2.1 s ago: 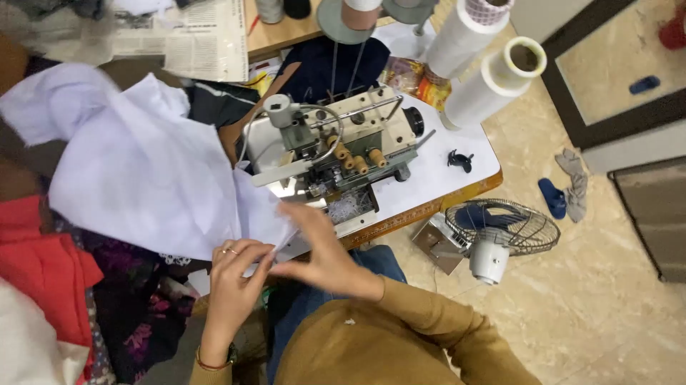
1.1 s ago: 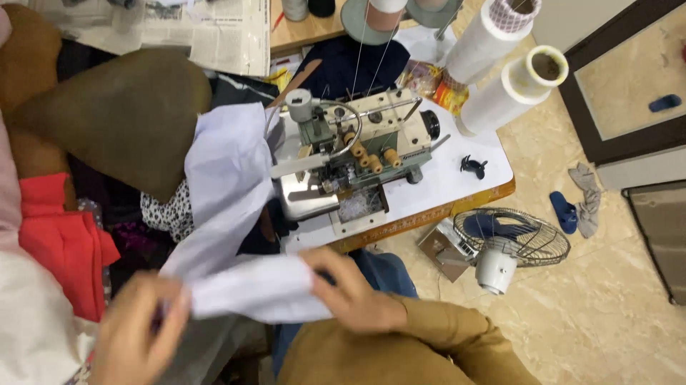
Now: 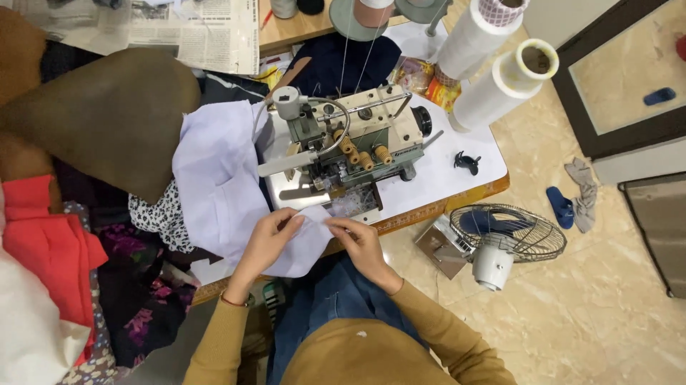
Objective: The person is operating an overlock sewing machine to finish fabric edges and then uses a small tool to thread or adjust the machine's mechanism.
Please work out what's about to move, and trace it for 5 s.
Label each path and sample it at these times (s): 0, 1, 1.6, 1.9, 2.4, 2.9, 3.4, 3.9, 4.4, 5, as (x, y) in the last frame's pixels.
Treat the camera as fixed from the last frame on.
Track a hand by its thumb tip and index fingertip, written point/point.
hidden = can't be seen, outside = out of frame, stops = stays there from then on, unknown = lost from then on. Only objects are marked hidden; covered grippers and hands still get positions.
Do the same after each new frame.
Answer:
left hand: (303, 216)/(308, 219) (315, 208)/(318, 198) (336, 214)/(327, 192) (335, 217)/(327, 193) (334, 219)/(328, 197) (338, 226)/(331, 204) stops

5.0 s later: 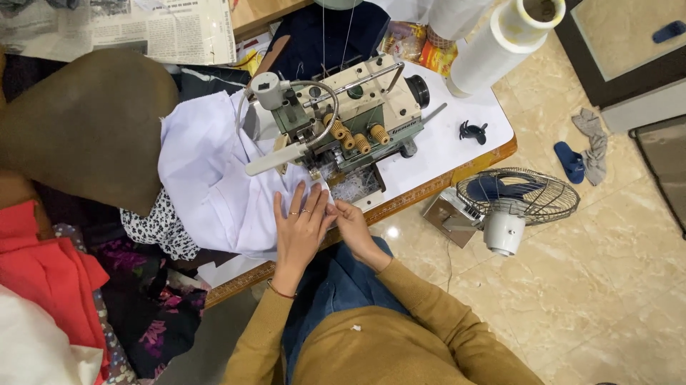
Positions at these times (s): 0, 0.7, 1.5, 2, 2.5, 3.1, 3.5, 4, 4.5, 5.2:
pale lavender fabric garment: (223, 180) (222, 177) (224, 178) (215, 174) (207, 170) (224, 181) (165, 241) (191, 252) (212, 245) (219, 237)
left hand: (337, 213)/(326, 192) (336, 214)/(326, 192) (329, 217)/(323, 197) (299, 215)/(304, 192) (281, 196)/(251, 156) (244, 187)/(224, 177) (1, 301)/(30, 296) (258, 182)/(253, 164) (220, 189)/(221, 192) (222, 180)/(222, 177)
right hand: (327, 204)/(318, 205) (323, 203)/(314, 206) (322, 211)/(316, 209) (292, 238)/(292, 212) (257, 220)/(259, 187) (280, 249)/(269, 230) (281, 257)/(273, 247) (292, 227)/(283, 218) (270, 190)/(267, 181) (273, 179)/(272, 186)

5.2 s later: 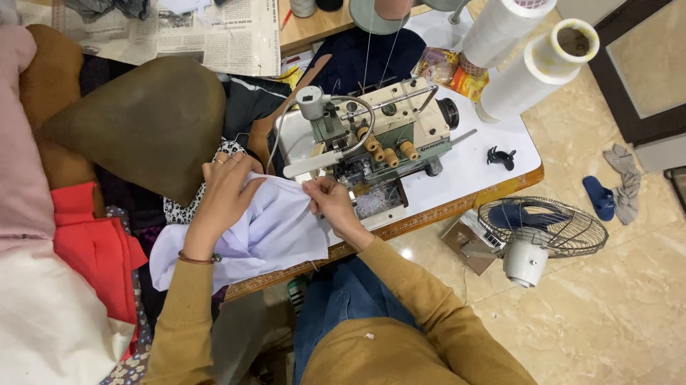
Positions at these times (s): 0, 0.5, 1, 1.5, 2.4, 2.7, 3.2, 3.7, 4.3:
pale lavender fabric garment: (252, 232) (256, 235) (258, 232) (253, 229) (253, 246) (255, 235) (253, 218) (258, 222) (258, 222)
white sewing thread: hidden hidden hidden hidden hidden hidden hidden (350, 190) (352, 176)
left hand: (262, 180)/(261, 177) (263, 181)/(260, 178) (261, 179)/(258, 178) (215, 164)/(218, 168) (264, 237)/(237, 228) (236, 223)/(227, 215) (256, 193)/(250, 185) (344, 176)/(345, 167) (340, 181)/(346, 177)
right hand: (305, 184)/(304, 190) (311, 187)/(309, 191) (309, 186)/(308, 188) (345, 216)/(339, 209) (354, 169)/(353, 171) (356, 178)/(351, 167) (356, 179)/(344, 173) (358, 199)/(350, 197) outside

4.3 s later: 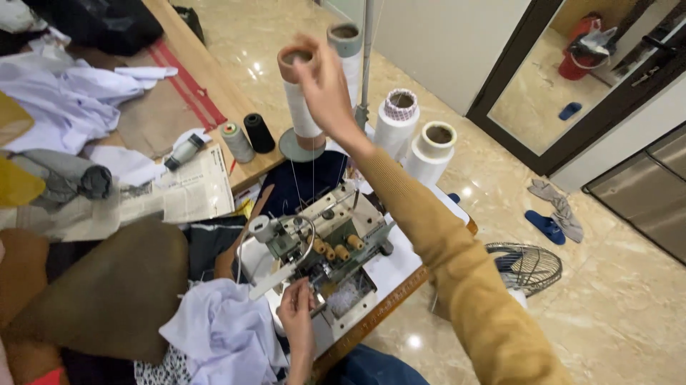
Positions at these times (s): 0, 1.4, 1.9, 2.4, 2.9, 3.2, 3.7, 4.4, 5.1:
white sewing thread: (308, 278) (316, 291) (315, 293) (323, 297) (324, 299) (322, 303) (326, 312) (335, 329) (332, 317)
left hand: (304, 285)/(308, 279) (314, 297)/(320, 294) (314, 301)/(319, 297) (317, 299)/(324, 298) (317, 302)/(323, 296) (318, 317)/(323, 310) (328, 329)/(333, 326) (334, 329)/(330, 334) (314, 311)/(315, 301)
right hand: (296, 59)/(291, 41) (278, 84)/(279, 64) (204, 113)/(198, 112) (380, 223)/(376, 202) (344, 306)/(336, 302) (324, 297)/(318, 290) (323, 305)/(318, 297) (336, 330)/(336, 330) (343, 326)/(344, 326)

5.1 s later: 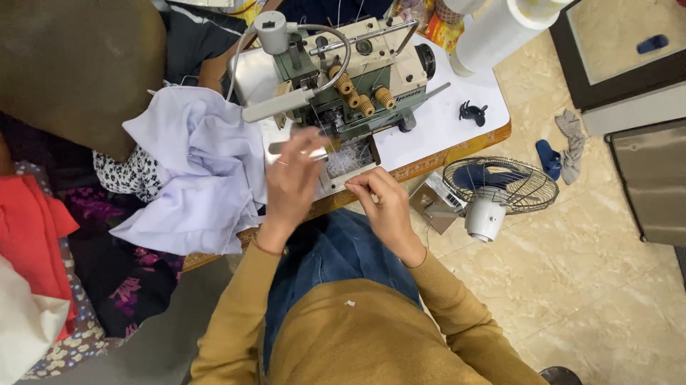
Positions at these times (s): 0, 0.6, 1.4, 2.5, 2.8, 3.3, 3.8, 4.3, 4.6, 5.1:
long metal tweezers: (432, 94) (432, 94) (432, 94) (448, 127) (401, 185) (372, 185) (370, 187) (363, 182) (354, 175) (357, 187)
white sewing thread: (339, 171) (346, 193) (338, 156) (306, 161) (297, 162) (304, 158) (305, 161) (310, 160) (313, 160) (321, 169)
left hand: (322, 157)/(326, 146) (345, 192)/(346, 191) (332, 159)/(334, 180) (270, 187)/(282, 212) (291, 167)/(302, 193) (300, 161)/(310, 189) (302, 164)/(311, 193) (308, 162)/(314, 189) (310, 162)/(317, 186) (314, 169)/(316, 167)
right hand: (347, 184)/(348, 185) (343, 197)/(345, 197) (364, 159)/(359, 177) (449, 120)/(465, 113) (397, 189)/(387, 165) (363, 191)/(358, 181) (351, 189)/(353, 182) (341, 184)/(348, 176) (337, 177)/(343, 174) (329, 182)/(334, 180)

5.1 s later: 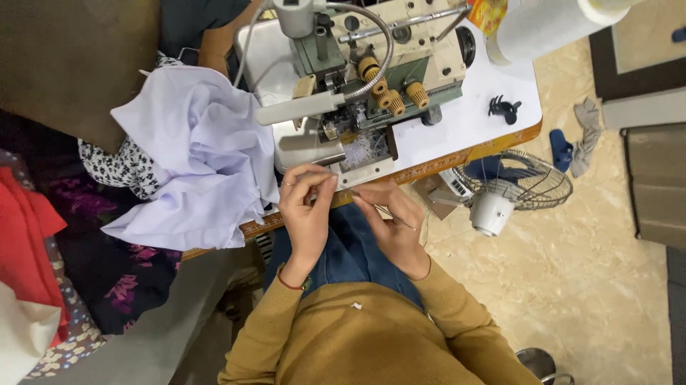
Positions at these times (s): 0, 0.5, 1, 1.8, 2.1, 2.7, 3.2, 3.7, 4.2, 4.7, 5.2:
long metal tweezers: (384, 212) (331, 60) outside (380, 104) (429, 189) (386, 254) (392, 243) (388, 222) (363, 161) (344, 159) (340, 157)
white sewing thread: (340, 180) hidden hidden hidden hidden (347, 189) (348, 190) (345, 167) (331, 134) (325, 136) (323, 137)
hinged metal presser foot arm: (314, 107) (314, 107) (320, 110) (258, 84) (264, 87) stops
left hand: (332, 176)/(334, 174) (358, 187)/(355, 183) (331, 157)/(341, 146) (256, 145)/(254, 152) (351, 238)/(351, 236) (327, 190)/(348, 183) (335, 188)/(355, 185) (347, 130)/(341, 132) (317, 131)/(317, 139) (312, 143)/(313, 154) (312, 143)/(312, 156)
right hand: (349, 197)/(356, 195) outside outside outside (454, 179)/(407, 171) (360, 233)/(368, 228) (369, 223)/(375, 224) (369, 205)/(374, 207) (354, 152)/(357, 158) (344, 148)/(344, 152) (340, 145)/(339, 150)

